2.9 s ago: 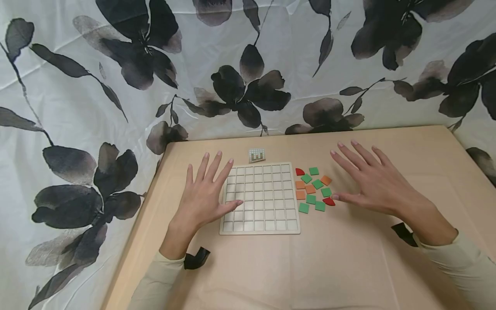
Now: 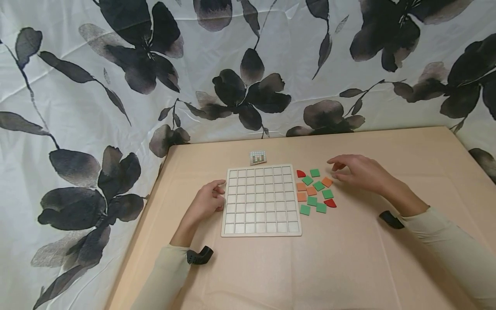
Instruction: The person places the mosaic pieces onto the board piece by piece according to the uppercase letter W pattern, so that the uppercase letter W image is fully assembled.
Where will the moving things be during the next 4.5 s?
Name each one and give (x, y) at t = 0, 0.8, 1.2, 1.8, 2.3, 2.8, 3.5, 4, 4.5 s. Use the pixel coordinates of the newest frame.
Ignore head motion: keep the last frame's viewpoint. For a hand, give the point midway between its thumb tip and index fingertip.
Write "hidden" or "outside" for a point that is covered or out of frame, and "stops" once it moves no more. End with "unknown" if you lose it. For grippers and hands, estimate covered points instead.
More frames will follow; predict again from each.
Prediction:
right hand: (331, 170) (323, 171) (316, 172) (314, 175) (314, 177) (315, 177) (317, 176) (315, 175) (307, 176)

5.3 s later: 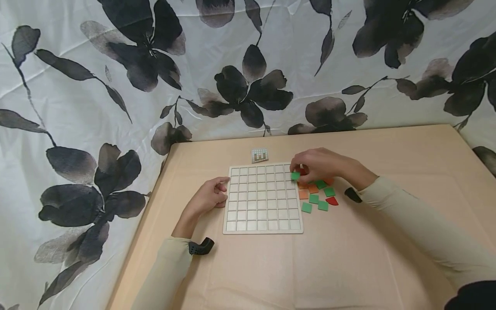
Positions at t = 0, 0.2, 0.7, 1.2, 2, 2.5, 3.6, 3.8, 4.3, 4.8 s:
green square tile: (295, 177) (292, 177) (285, 182) (281, 183) stops
right hand: (295, 179) (291, 179) (283, 183) (280, 183) (281, 182) (295, 182) (328, 183) stops

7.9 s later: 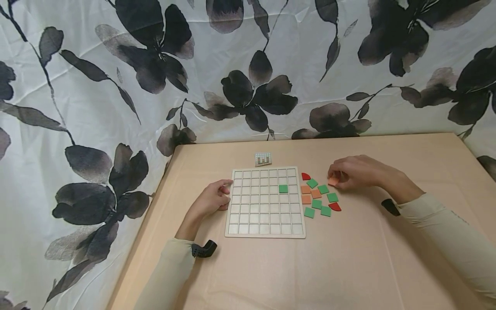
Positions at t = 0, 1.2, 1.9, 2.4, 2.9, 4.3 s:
orange square tile: (332, 181) (323, 178) (312, 184) (306, 185) (298, 186) (284, 197)
right hand: (334, 184) (324, 181) (313, 186) (306, 188) (298, 190) (285, 198)

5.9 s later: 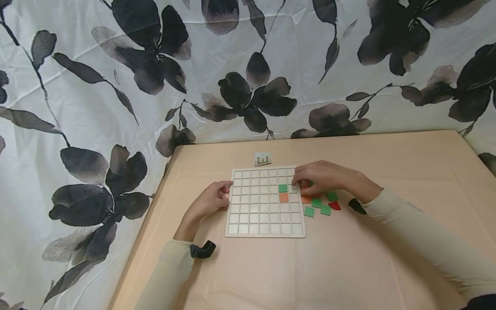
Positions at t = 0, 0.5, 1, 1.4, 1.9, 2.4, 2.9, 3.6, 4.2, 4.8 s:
green square tile: (312, 183) (312, 183) (312, 183) (312, 185) (316, 182) (317, 181) (317, 180) (312, 180) (303, 184) (296, 189)
right hand: (297, 191) (308, 186) (310, 188) (312, 188) (316, 185) (318, 183) (317, 183) (312, 183) (303, 186) (295, 192)

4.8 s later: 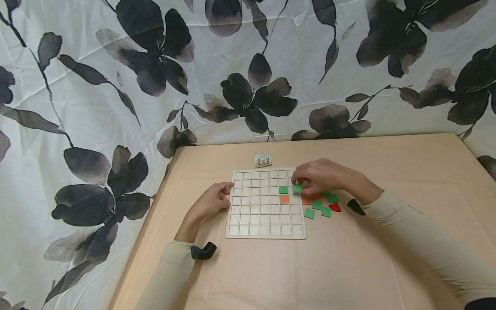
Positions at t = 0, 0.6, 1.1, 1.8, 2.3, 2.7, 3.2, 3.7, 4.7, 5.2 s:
green square tile: (298, 188) (292, 195) (289, 199) (286, 205) stops
right hand: (297, 191) (291, 197) (288, 201) (286, 206) (285, 210) (286, 208) (297, 200) (306, 187) (303, 178) (306, 179)

